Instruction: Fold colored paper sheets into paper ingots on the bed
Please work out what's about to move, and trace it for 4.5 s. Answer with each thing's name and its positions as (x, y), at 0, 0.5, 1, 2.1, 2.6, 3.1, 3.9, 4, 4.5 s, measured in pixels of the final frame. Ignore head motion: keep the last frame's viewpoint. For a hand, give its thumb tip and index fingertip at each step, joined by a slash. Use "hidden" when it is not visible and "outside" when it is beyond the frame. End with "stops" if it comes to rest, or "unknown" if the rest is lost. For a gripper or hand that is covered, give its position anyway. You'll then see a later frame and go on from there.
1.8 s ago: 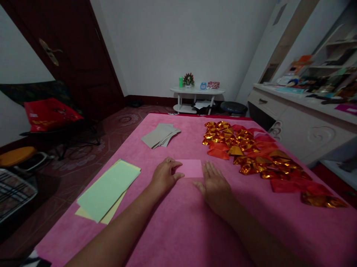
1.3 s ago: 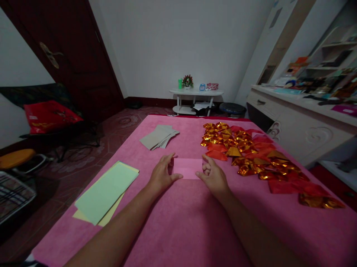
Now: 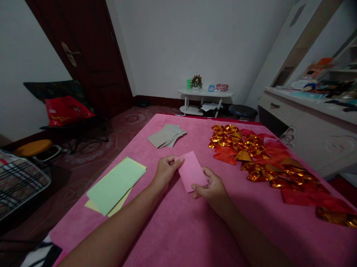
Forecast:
pink paper sheet: (192, 171) (194, 168) (195, 172) (195, 167) (197, 167) (195, 167) (195, 159) (194, 166) (190, 173)
left hand: (186, 159)/(184, 164) (184, 160)/(181, 159) (183, 165)/(182, 169) (192, 170)/(192, 172) (191, 171)/(189, 174) (192, 172)/(191, 174) (188, 169)/(192, 168) (190, 175)/(193, 173) (189, 183)/(194, 183)
right hand: (191, 184)/(194, 174) (199, 175)/(201, 173) (213, 171)/(210, 174) (214, 166)/(214, 167) (211, 171)/(210, 164) (201, 171)/(202, 165) (217, 164)/(212, 160) (218, 167)/(213, 162) (206, 186)/(198, 182)

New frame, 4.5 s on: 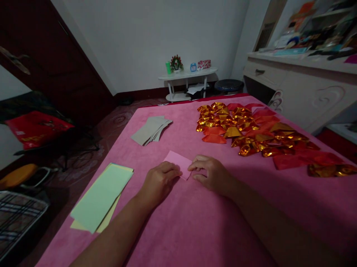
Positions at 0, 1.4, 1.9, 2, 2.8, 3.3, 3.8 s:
pink paper sheet: (178, 164) (177, 161) (177, 160) (177, 160) (178, 162) (177, 161) (175, 150)
left hand: (178, 175)/(184, 174) (179, 173)/(180, 176) (179, 172)/(178, 177) (179, 172)/(178, 178) (176, 174)/(174, 173) (177, 174)/(176, 173) (169, 160)/(169, 157)
right hand: (197, 174)/(188, 172) (191, 172)/(191, 175) (191, 171)/(192, 174) (190, 171)/(192, 174) (191, 170)/(191, 166) (183, 172)/(187, 170) (178, 160)/(179, 159)

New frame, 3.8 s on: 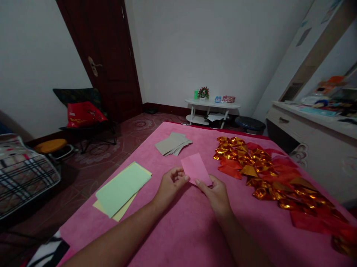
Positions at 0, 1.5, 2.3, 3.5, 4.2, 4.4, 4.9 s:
pink paper sheet: (195, 169) (194, 171) (187, 167) (192, 170) stops
left hand: (190, 177)/(188, 173) (190, 175)/(186, 185) (188, 174)/(188, 178) (194, 182)/(188, 186) (197, 186)/(193, 189) stops
right hand: (197, 179)/(196, 179) (189, 183)/(191, 187) (198, 183)/(190, 178) (194, 183)/(193, 183) (194, 182)/(194, 185) stops

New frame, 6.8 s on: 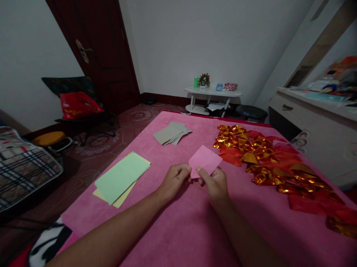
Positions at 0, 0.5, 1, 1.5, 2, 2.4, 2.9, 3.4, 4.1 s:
pink paper sheet: (204, 162) (204, 161) (200, 188) (196, 192) (201, 187) (204, 187) (204, 185) (203, 183) (203, 180)
left hand: (193, 167)/(190, 181) (196, 167)/(194, 176) (193, 175)/(188, 181) (199, 174)/(206, 181) (211, 174)/(219, 181) (200, 178)/(212, 183) (192, 195)/(202, 190) (196, 196)/(202, 194) (198, 187)/(195, 192)
right hand: (196, 167)/(199, 177) (196, 167)/(197, 175) (202, 169)/(205, 167) (211, 182)/(205, 182) (221, 190)/(212, 188) (223, 196)/(212, 190) (221, 202)/(213, 190) (212, 199)/(207, 190) (210, 191)/(210, 194)

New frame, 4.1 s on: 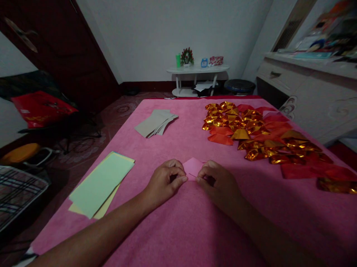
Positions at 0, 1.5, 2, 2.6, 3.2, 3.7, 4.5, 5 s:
pink paper sheet: (193, 168) (192, 169) (192, 169) (189, 167) (196, 186) (196, 183) (191, 181) (192, 179)
left hand: (188, 178)/(185, 183) (187, 177)/(184, 182) (183, 176)/(186, 177) (174, 167)/(182, 170) (193, 207)/(200, 195) (203, 209)/(201, 199) (195, 202)/(196, 200) (194, 196)/(196, 196)
right hand: (201, 178)/(202, 183) (200, 178)/(202, 184) (199, 180)/(196, 182) (196, 176)/(194, 182) (209, 186)/(205, 190) (205, 186)/(199, 191) (203, 190)/(200, 196) (210, 190)/(203, 192)

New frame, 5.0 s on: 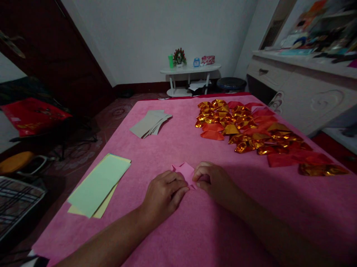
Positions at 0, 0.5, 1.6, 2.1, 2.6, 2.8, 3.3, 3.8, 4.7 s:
left hand: (187, 188)/(190, 189) (186, 185)/(186, 186) (184, 183)/(188, 180) (175, 169)/(179, 167) (170, 175)/(181, 171) (173, 174)/(181, 170) (173, 183)/(177, 180) (174, 174)/(172, 177) (176, 177)/(171, 171)
right hand: (202, 182)/(196, 184) (200, 182)/(193, 183) (193, 185)/(192, 190) (192, 188)/(192, 192) (195, 187)/(192, 194) (195, 188)/(192, 193) (194, 186)/(194, 192) (196, 177)/(197, 183) (194, 178)/(195, 176)

